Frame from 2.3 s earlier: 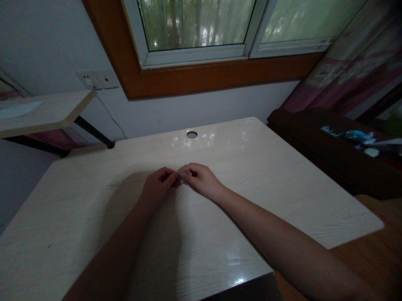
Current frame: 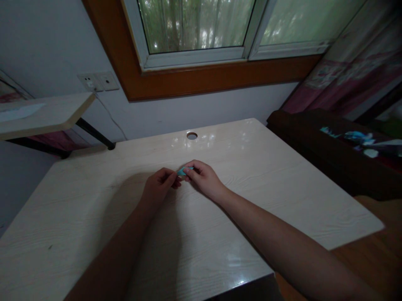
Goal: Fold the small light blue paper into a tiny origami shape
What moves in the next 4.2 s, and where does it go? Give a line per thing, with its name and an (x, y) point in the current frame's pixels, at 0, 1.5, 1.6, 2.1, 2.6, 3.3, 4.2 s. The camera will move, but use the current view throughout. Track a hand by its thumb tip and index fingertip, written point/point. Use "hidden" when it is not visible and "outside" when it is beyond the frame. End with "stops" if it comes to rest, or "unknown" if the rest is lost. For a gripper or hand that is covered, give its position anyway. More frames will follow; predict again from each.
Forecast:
right hand: (184, 169)/(183, 172) (183, 171)/(182, 170) (184, 170)/(183, 171) (183, 172)/(185, 171) (185, 171)/(185, 163) (185, 171)/(185, 160) (195, 158)/(196, 152)

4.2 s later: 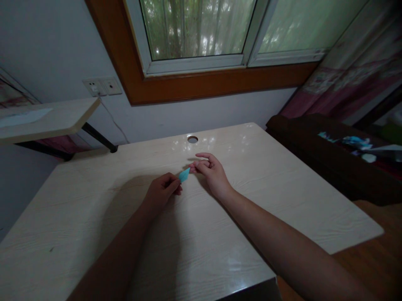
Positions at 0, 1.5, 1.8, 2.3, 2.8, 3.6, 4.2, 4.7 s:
left hand: (180, 180)/(180, 186) (181, 180)/(180, 179) (179, 179)/(179, 180) (179, 178)/(178, 180) (175, 178)/(176, 181) (170, 172)/(171, 172) (174, 174)/(171, 172) (177, 177)/(175, 174)
right hand: (195, 161)/(197, 156) (184, 178)/(185, 165) (184, 176)/(186, 165) (184, 175)/(187, 165) (183, 175)/(189, 170) (187, 174)/(187, 177) (192, 172)/(187, 176) (185, 175)/(184, 170)

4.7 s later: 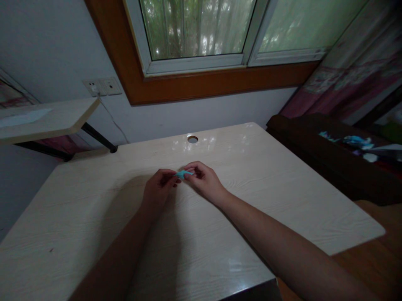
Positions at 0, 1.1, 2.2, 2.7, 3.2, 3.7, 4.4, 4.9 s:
right hand: (185, 175)/(185, 170) (184, 176)/(184, 172) (186, 176)/(181, 175) (184, 178)/(183, 175) (186, 173)/(184, 176) (184, 176)/(184, 176) (184, 176)/(183, 177) (185, 179)/(183, 179)

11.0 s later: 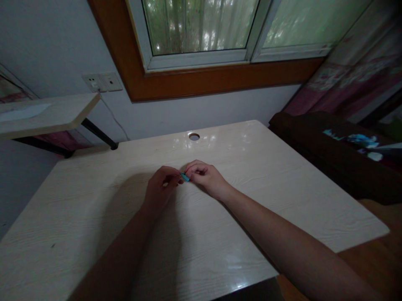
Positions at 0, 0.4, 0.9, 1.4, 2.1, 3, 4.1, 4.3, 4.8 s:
right hand: (187, 175)/(188, 178) (187, 175)/(188, 178) (188, 175)/(188, 177) (187, 174)/(187, 176) (189, 168)/(189, 168) (188, 172)/(189, 167) (186, 173)/(187, 169) (187, 173)/(186, 172) (187, 179)/(183, 178)

